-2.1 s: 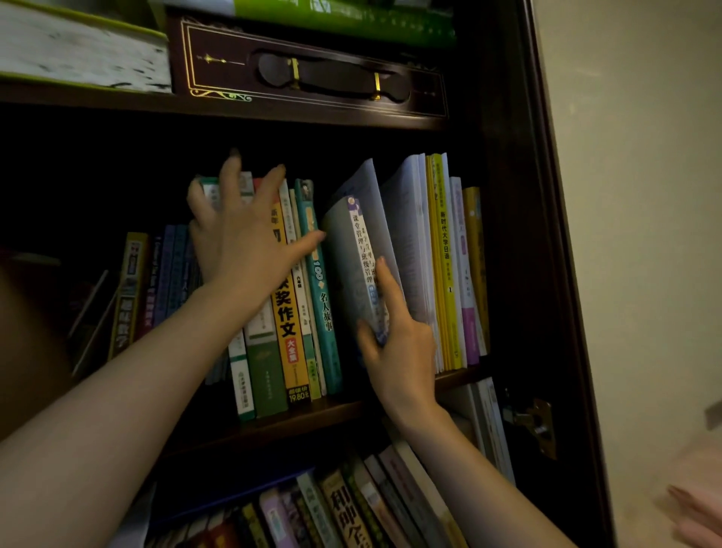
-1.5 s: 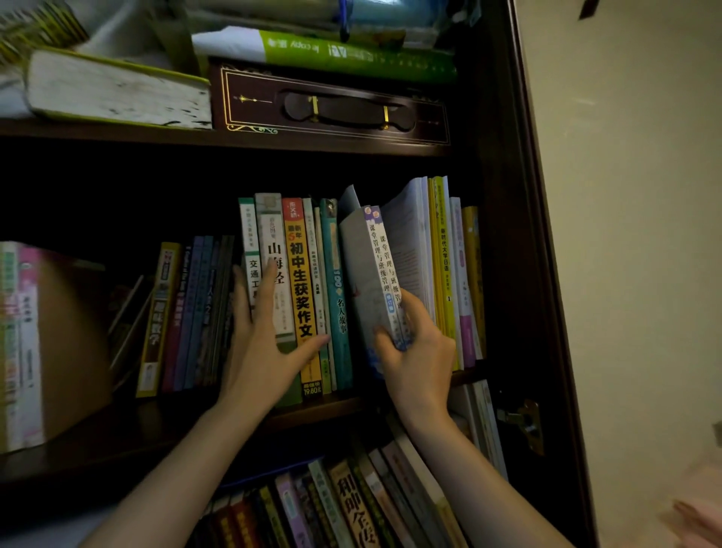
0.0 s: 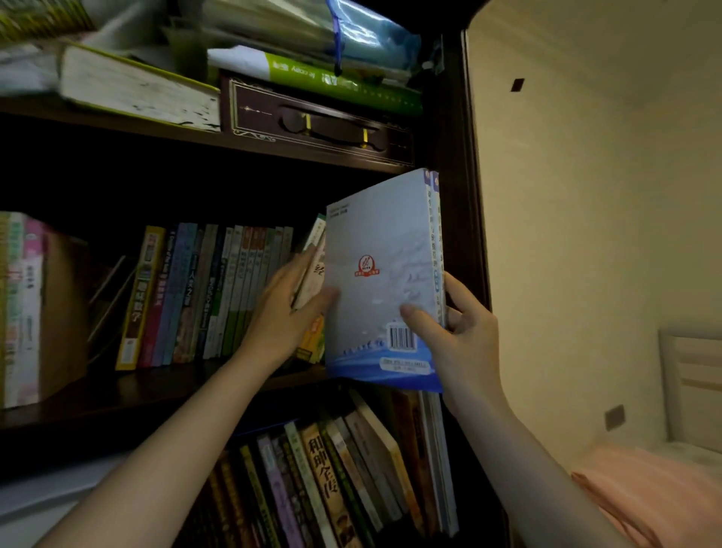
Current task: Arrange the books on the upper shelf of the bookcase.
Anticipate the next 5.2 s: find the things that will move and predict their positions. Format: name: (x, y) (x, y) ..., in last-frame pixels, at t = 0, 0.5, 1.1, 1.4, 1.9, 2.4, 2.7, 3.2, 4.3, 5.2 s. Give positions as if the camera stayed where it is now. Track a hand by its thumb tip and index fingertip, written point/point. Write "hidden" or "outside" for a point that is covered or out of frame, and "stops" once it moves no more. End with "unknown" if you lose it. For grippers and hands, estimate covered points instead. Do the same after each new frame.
pair of white and lavender books: (384, 280) (197, 265) (182, 273) (126, 287) (93, 301) (96, 301) (88, 303) (89, 303) (81, 304) (89, 305)
bunch of green, orange, teal and yellow books: (312, 288) (355, 289) stops
left hand: (337, 283)/(313, 239) (155, 288)/(123, 238) (105, 313)/(74, 269) (73, 293)/(68, 247) (53, 274)/(55, 245) (55, 297)/(58, 259) (57, 323)/(53, 271) (50, 320)/(65, 274) (60, 326)/(38, 305) (57, 328)/(47, 271)
right hand: (405, 307)/(417, 267) (194, 285)/(204, 253) (172, 293)/(187, 265) (116, 309)/(136, 276) (33, 337)/(67, 279) (28, 371)/(72, 287) (34, 375)/(77, 287) (28, 367)/(66, 281) (42, 385)/(91, 306) (48, 385)/(81, 314)

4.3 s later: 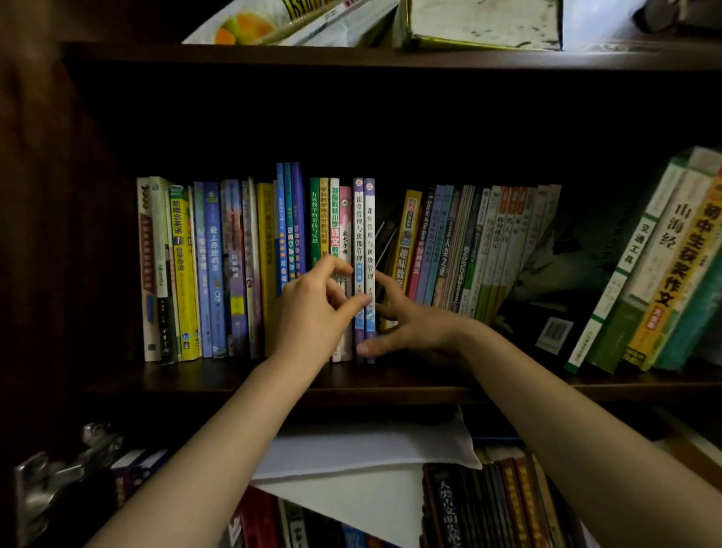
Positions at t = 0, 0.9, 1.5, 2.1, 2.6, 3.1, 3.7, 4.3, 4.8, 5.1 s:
bunch of green, orange, teal and yellow books: (671, 269) (671, 269) (671, 269) (671, 269) (671, 269) (659, 268) (654, 266) (686, 258) (707, 257) (690, 259)
left hand: (372, 292)/(354, 270) (370, 294)/(358, 236) (366, 301)/(365, 237) (371, 303)/(369, 248) (628, 314)/(604, 235) (708, 331)/(628, 219) (678, 373)/(645, 222) outside/(647, 216) outside/(665, 205) outside/(666, 205)
right hand: (356, 346)/(371, 272) (358, 346)/(363, 279) (354, 348)/(357, 276) (405, 345)/(411, 282) (664, 310)/(684, 261) (697, 304)/outside (672, 312)/outside (706, 307)/outside outside outside

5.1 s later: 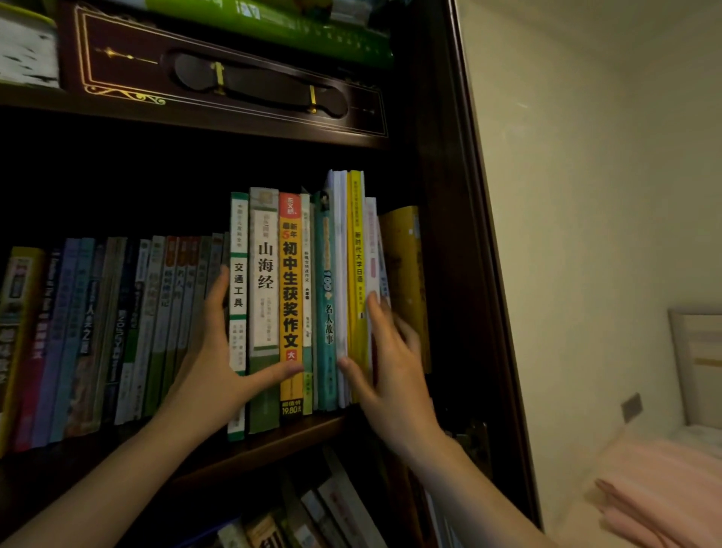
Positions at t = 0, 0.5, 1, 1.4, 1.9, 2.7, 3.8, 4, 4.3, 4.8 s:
thin white book with blue band: (348, 293) (348, 293) (348, 293) (353, 309) (363, 315) (405, 326) outside outside outside outside
bunch of green, orange, teal and yellow books: (307, 303) (272, 305) (275, 304) (272, 305) (280, 303) (300, 302) stops
left hand: (305, 372)/(231, 261) (281, 345)/(182, 253) (280, 346)/(186, 254) (279, 345)/(184, 254) (282, 340)/(190, 250) (295, 321)/(223, 246) outside outside outside outside
right hand: (336, 353)/(372, 285) (313, 368)/(335, 296) (327, 341)/(372, 268) (337, 341)/(364, 283) (364, 330)/(378, 282) (403, 338)/(413, 275) outside outside outside outside

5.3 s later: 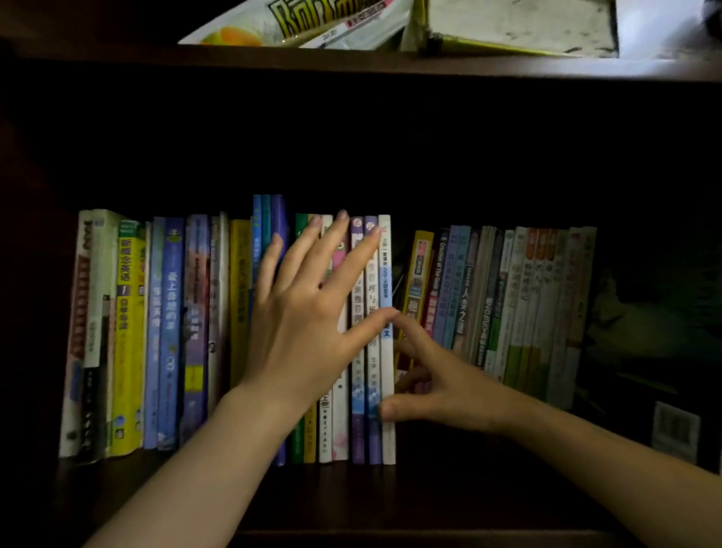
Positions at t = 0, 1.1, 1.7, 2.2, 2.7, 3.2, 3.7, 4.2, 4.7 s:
three blue, teal and purple books: (267, 271) (263, 327) (248, 332) (200, 339) hidden (413, 224) (474, 313) (404, 330) (397, 333)
left hand: (392, 299)/(368, 221) (290, 311)/(259, 278) (301, 338)/(252, 299) (227, 377)/(169, 308) unknown
right hand: (367, 406)/(386, 303) (365, 460)/(383, 295) (369, 442)/(383, 294) (367, 440)/(381, 295) (364, 408)/(370, 284) (469, 343)/(454, 231) (467, 373)/(472, 293) (414, 383)/(415, 329) (387, 467)/(389, 322)

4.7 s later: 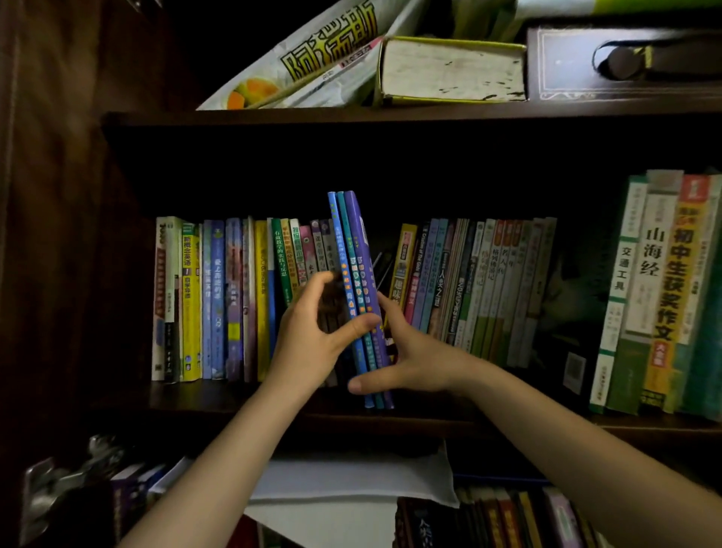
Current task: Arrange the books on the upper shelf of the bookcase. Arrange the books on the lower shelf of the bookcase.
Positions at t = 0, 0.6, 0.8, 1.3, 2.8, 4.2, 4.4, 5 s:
bunch of green, orange, teal and yellow books: (675, 294) (675, 294) (675, 294) (675, 294) (675, 294) (709, 295) (696, 295) (671, 292)
left hand: (385, 310)/(354, 276) (324, 329)/(277, 271) (315, 323)/(281, 269) (310, 330)/(271, 262) (305, 331)/(283, 256) (710, 340)/(624, 241) (683, 345)/(616, 243) (645, 337)/(596, 240)
right hand: (357, 385)/(368, 294) (355, 381)/(364, 308) (354, 379)/(354, 306) (336, 378)/(351, 305) (335, 380)/(377, 287) outside outside (694, 356)/outside

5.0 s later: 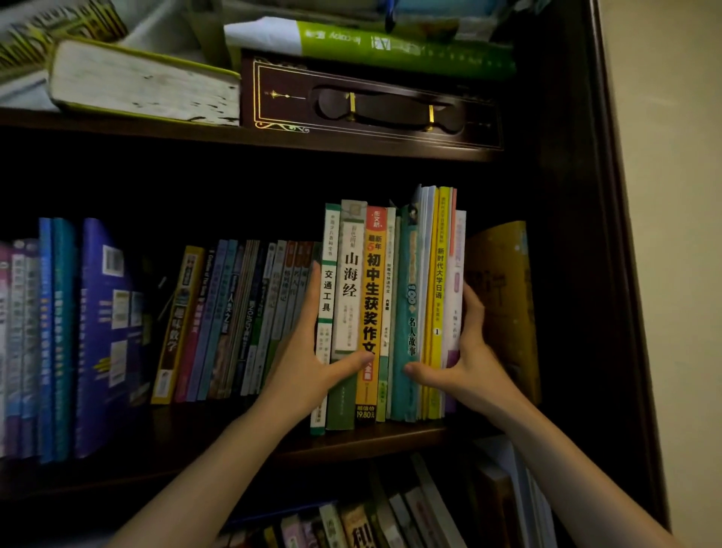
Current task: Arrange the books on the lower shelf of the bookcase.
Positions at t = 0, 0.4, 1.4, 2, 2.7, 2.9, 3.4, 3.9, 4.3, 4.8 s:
bunch of green, orange, teal and yellow books: (389, 311) (374, 314) (149, 325) (151, 323) (167, 320) stops
yellow book with cartoon children: (504, 307) (504, 307) (504, 307) (504, 307) (504, 307) (504, 307) (397, 406) (407, 407) (399, 340) (357, 313)
left hand: (369, 354)/(318, 266) (346, 354)/(303, 265) (142, 388)/(36, 263) (194, 384)/(162, 280) (222, 359)/(210, 279) (221, 360)/(208, 280) (232, 355)/(215, 280) (254, 372)/(244, 305) (341, 340)/(340, 289) (270, 203)/(285, 181)
right hand: (404, 368)/(454, 277) (390, 372)/(439, 276) (204, 393)/(261, 286) (192, 423)/(261, 301) (228, 416)/(274, 313) (220, 418)/(279, 317) (330, 439)/(343, 337) (354, 433)/(350, 390) (403, 304)/(398, 296) (368, 309)/(369, 249)

